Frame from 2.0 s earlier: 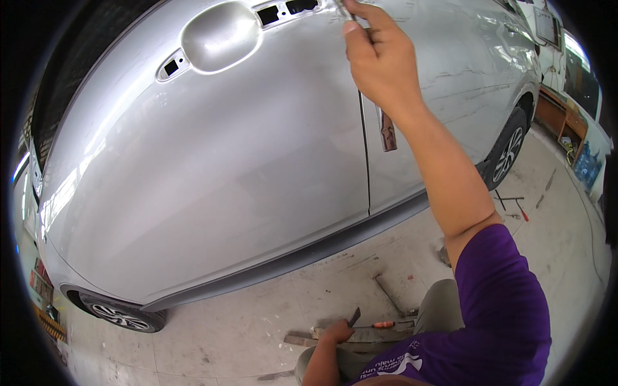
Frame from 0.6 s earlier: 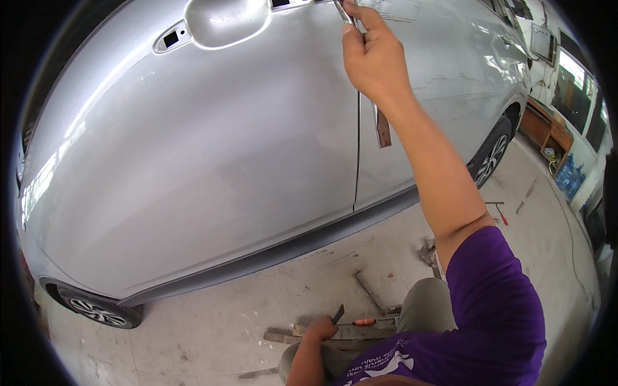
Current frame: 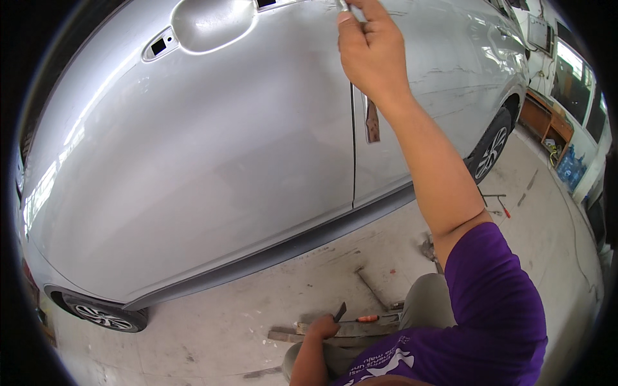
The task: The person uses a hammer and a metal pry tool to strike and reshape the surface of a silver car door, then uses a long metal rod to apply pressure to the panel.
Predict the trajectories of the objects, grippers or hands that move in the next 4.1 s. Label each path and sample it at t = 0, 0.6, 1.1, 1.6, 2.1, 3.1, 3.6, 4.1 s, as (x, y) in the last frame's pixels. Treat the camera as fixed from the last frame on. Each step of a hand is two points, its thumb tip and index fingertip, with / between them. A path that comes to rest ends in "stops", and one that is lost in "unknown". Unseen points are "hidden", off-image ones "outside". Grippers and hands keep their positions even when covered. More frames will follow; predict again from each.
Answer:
claw hammer with metal handle: (359, 56) (355, 61) (362, 61) (334, 55) (332, 49) (343, 53) (347, 55) (393, 159)
right hand: (347, 22)/outside (345, 23)/(339, 1) (350, 17)/outside (321, 29)/(313, 5) (327, 23)/outside (328, 30)/(322, 7) (330, 35)/(326, 15) (383, 164)/(376, 148)

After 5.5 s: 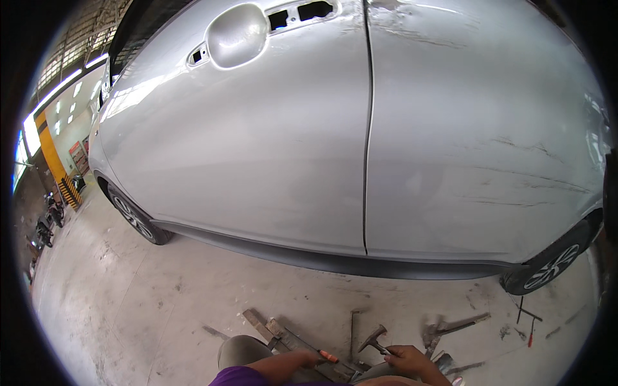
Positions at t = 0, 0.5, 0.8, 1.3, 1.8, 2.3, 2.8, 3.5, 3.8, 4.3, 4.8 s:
claw hammer with metal handle: (391, 354) (420, 135) (356, 39) (341, 48) (341, 45) (349, 48) (372, 53) (403, 41) (385, 28) (367, 24) (413, 65)
flat metal chisel pry tool: (322, 357) (321, 346) (318, 343) (315, 344) (316, 342) (317, 343) (318, 342) (315, 342) stops
left hand: (310, 366)/(311, 364) (311, 353)/(310, 349) (310, 349)/(309, 345) (306, 348)/(307, 345) (305, 347)/(307, 345) (306, 348)/(307, 345) (306, 348)/(308, 344) stops
right hand: (384, 359)/(383, 355) (421, 154)/(414, 116) (345, 33)/(328, 4) (326, 37)/(317, 12) (322, 33)/(313, 8) (332, 30)/(323, 6) (360, 36)/(355, 10) (387, 17)/outside (361, 3)/outside outside outside

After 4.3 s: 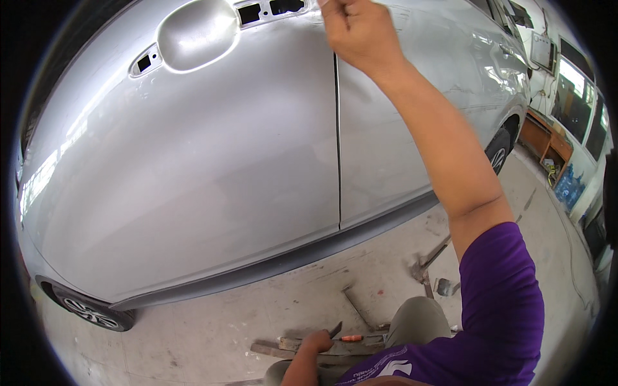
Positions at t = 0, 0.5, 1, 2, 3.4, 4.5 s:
claw hammer with metal handle: (346, 21) (368, 50) (351, 22) (326, 17) outside outside

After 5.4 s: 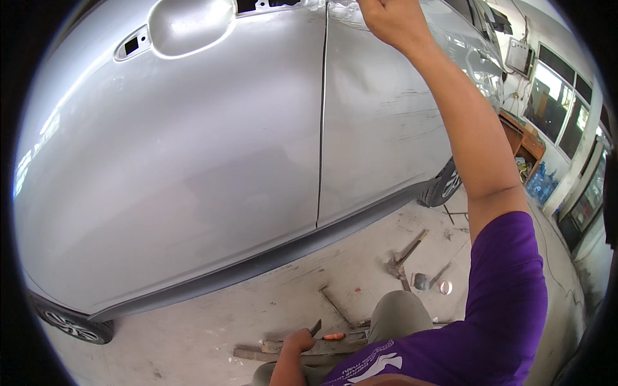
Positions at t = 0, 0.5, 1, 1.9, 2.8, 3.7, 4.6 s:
claw hammer with metal handle: (379, 5) outside outside hidden (371, 13) (407, 294) (437, 337)
flat metal chisel pry tool: (314, 330) (315, 330) (316, 329) (314, 330) (315, 329) (313, 359) (323, 349)
left hand: (313, 341)/(306, 338) (314, 341)/(306, 337) (313, 341)/(307, 338) (312, 340)/(307, 338) (313, 341)/(306, 339) (308, 369)/(305, 368) (319, 358)/(312, 364)
right hand: outside outside outside outside outside (403, 297)/(400, 300) (432, 330)/(434, 331)

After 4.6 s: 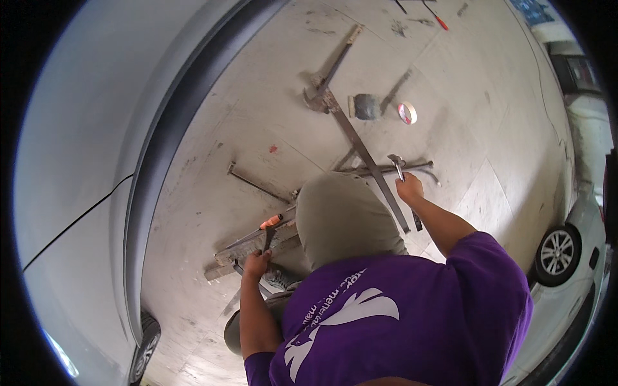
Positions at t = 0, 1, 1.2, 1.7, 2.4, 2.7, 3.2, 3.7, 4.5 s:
flat metal chisel pry tool: (267, 241) (250, 231) stops
long T-shaped metal rod hammer: (391, 169) (391, 169) (391, 169) (376, 146) (353, 114) (343, 101) (354, 122) (367, 146) (68, 54)
left hand: (269, 251)/(267, 258) (257, 240)/(259, 241) (255, 243)/(252, 241) (255, 276)/(247, 271) (243, 263)/(235, 254) (121, 276)/(86, 294) unknown
right hand: (397, 178)/(401, 176) (404, 184)/(406, 175) (343, 190)/(342, 183) (316, 201)/(313, 197) (306, 168)/(304, 163) (341, 96)/(343, 85) (381, 140)/(378, 145) (373, 151)/(367, 159) (66, 221)/(66, 176)

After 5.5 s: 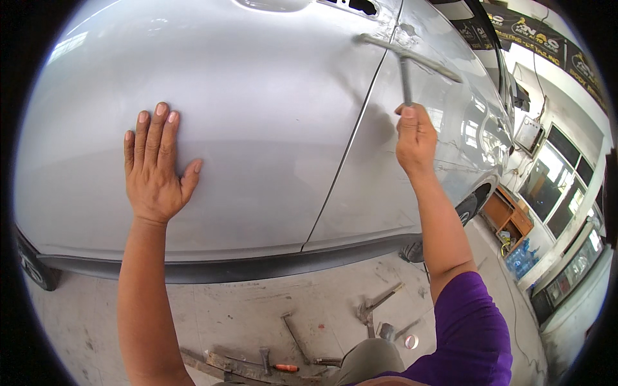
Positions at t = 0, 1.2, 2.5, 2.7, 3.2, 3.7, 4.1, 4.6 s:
long T-shaped metal rod hammer: (406, 77) (425, 88) (389, 69) (388, 63) (388, 76) (407, 61) (396, 78) (416, 38)
left hand: (192, 156)/(173, 112) (190, 159)/(171, 116) (186, 162)/(168, 120) stops
right hand: (408, 109)/(398, 113) (423, 109)/(416, 109) (385, 83)/(390, 92) (392, 86)/(395, 93) (395, 92)/(400, 101) (413, 92)/(413, 98) (400, 95)/(404, 101) (420, 66)/(413, 78)

